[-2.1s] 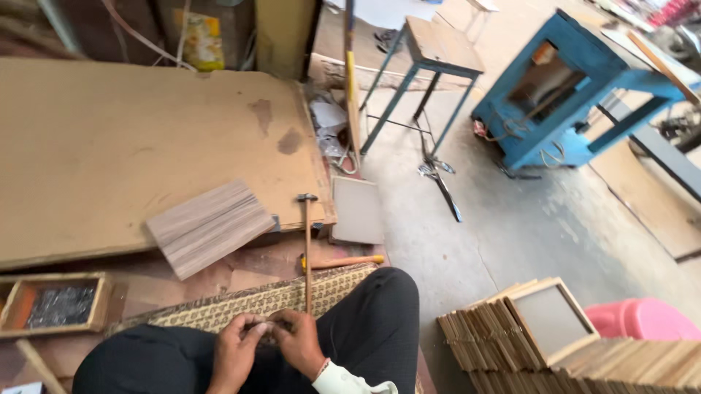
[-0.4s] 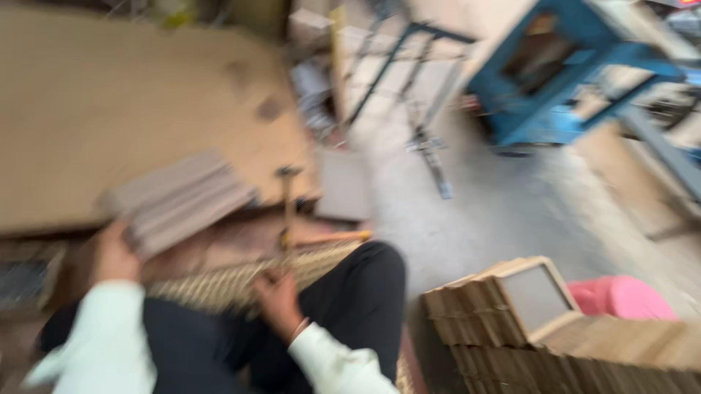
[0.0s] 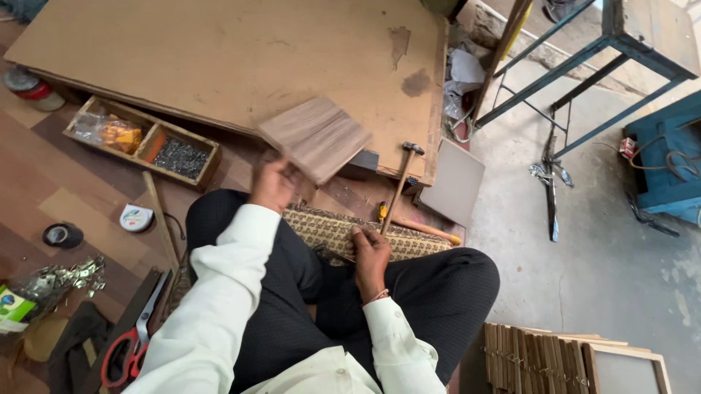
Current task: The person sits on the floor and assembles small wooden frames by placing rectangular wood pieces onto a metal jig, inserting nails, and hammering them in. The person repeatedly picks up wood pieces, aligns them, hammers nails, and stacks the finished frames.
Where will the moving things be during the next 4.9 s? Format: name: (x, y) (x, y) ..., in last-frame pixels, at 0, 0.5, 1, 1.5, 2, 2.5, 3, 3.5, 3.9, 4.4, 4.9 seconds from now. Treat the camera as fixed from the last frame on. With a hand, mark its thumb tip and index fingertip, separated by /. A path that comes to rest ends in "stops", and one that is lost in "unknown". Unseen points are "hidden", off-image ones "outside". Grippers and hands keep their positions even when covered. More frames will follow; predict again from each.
wooden frame with wood-grain backing: (314, 138) (344, 147) (347, 152) (348, 152) (345, 153) (344, 154) (343, 155) (342, 156) (342, 137) (341, 121) (341, 121)
small metal hanger clip: hidden (355, 197) (353, 196) (352, 198) (349, 203) (347, 202) (346, 203) (344, 203) (339, 181) (336, 159) (336, 159)
left hand: (290, 150)/(289, 144) (341, 190)/(343, 182) (343, 194)/(345, 186) (344, 199)/(346, 190) (341, 203)/(344, 199) (338, 205)/(341, 202) (336, 206)/(340, 203) (334, 206)/(339, 204) (332, 180)/(331, 177) (330, 164)/(328, 167) (204, 165)/(204, 163)
right hand: (356, 228)/(352, 228) (362, 200)/(358, 202) (359, 198)/(355, 200) (360, 201)/(357, 203) (357, 207)/(350, 207) (352, 206)/(346, 207) (349, 204)/(344, 205) (348, 205)/(343, 206) (394, 215)/(392, 212) (373, 234)/(384, 225) (367, 228)/(372, 223)

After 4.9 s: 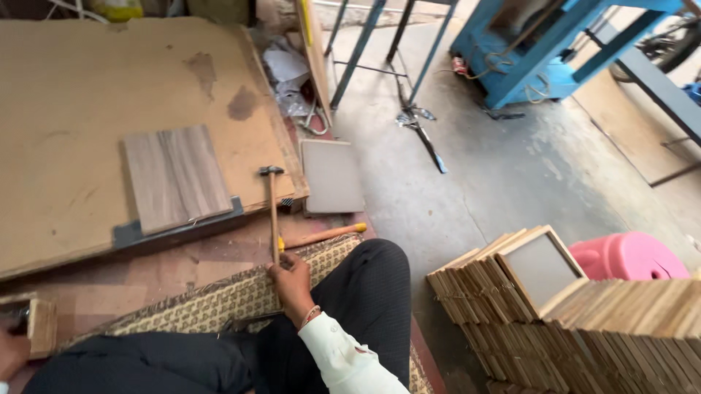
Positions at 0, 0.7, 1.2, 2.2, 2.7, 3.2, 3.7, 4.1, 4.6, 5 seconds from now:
wooden frame with wood-grain backing: (176, 178) (176, 178) (176, 178) (176, 178) (180, 173) (185, 171) (186, 167) stops
small hammer with wooden handle: (274, 217) (274, 218) (274, 219) (271, 224) (267, 228) (267, 227) (238, 250) (228, 255) (234, 241) (240, 238)
left hand: (39, 312)/(37, 310) (76, 290)/(71, 287) (85, 285)/(79, 280) (139, 247)/(129, 238) (179, 211)/(179, 208) (190, 213)/(189, 211) (198, 213)/(195, 211) (197, 212)/(196, 209) (196, 212)/(194, 211) (185, 211)/(183, 206)
right hand: (269, 265)/(274, 256) (267, 265)/(272, 256) (264, 265)/(269, 257) (257, 271)/(264, 266) (271, 264)/(269, 262) (281, 255)/(271, 258) (272, 289)/(274, 286) (271, 292)/(275, 277) stops

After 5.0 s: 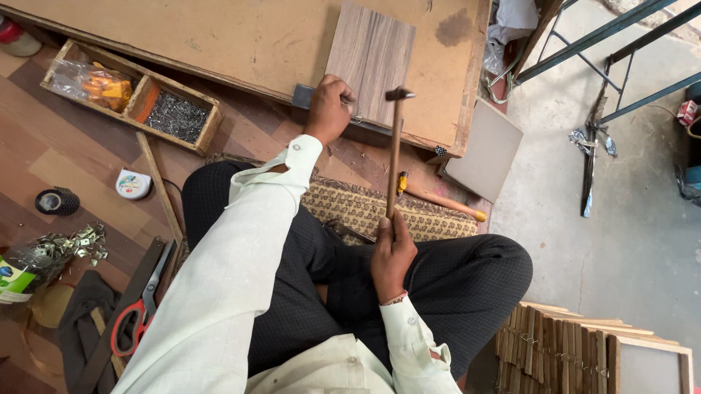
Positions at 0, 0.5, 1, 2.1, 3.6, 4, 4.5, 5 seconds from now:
wooden frame with wood-grain backing: (369, 66) (370, 64) (370, 67) (459, 142) (516, 204) (632, 335) (653, 382) (653, 382)
small hammer with wooden handle: (394, 160) (375, 165) (396, 155) (408, 183) (408, 183) (408, 183) (408, 183) (405, 168)
dark metal pliers: (350, 231) (350, 231) (350, 231) (350, 231) (350, 231) (350, 231) (350, 231) (348, 200)
left hand: (348, 105)/(350, 100) (346, 108)/(347, 105) (342, 109)/(347, 103) (369, 88)/(372, 86) (439, 241)/(436, 242) (354, 218)/(353, 218) (349, 240)/(356, 223) (361, 232)/(365, 228)
right hand: (383, 219)/(390, 207) (382, 217)/(389, 207) (387, 220)/(394, 210) (488, 227)/(468, 206) (498, 286)/(504, 269) outside/(613, 389) (568, 368)/(572, 365) (384, 195)/(407, 182)

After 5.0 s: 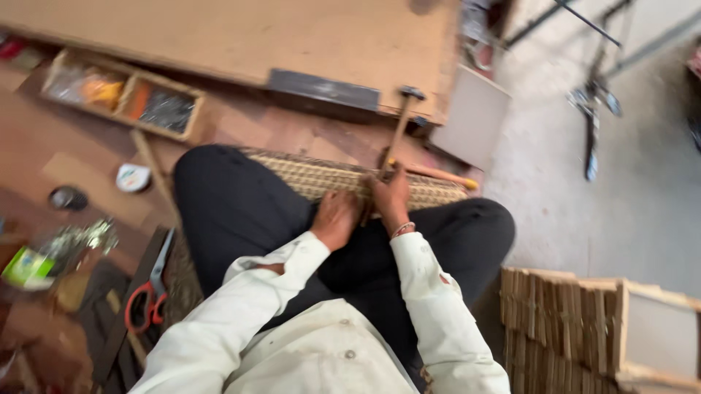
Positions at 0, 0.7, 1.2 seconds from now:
small hammer with wooden handle: (392, 144) (367, 141) (232, 138)
dark metal pliers: (341, 182) (335, 136) (249, 110)
left hand: (355, 213)/(358, 209) (339, 130)/(339, 133) (262, 145)/(261, 141)
right hand: (374, 174)/(396, 159) (365, 169)/(362, 155) (327, 204)/(323, 181)

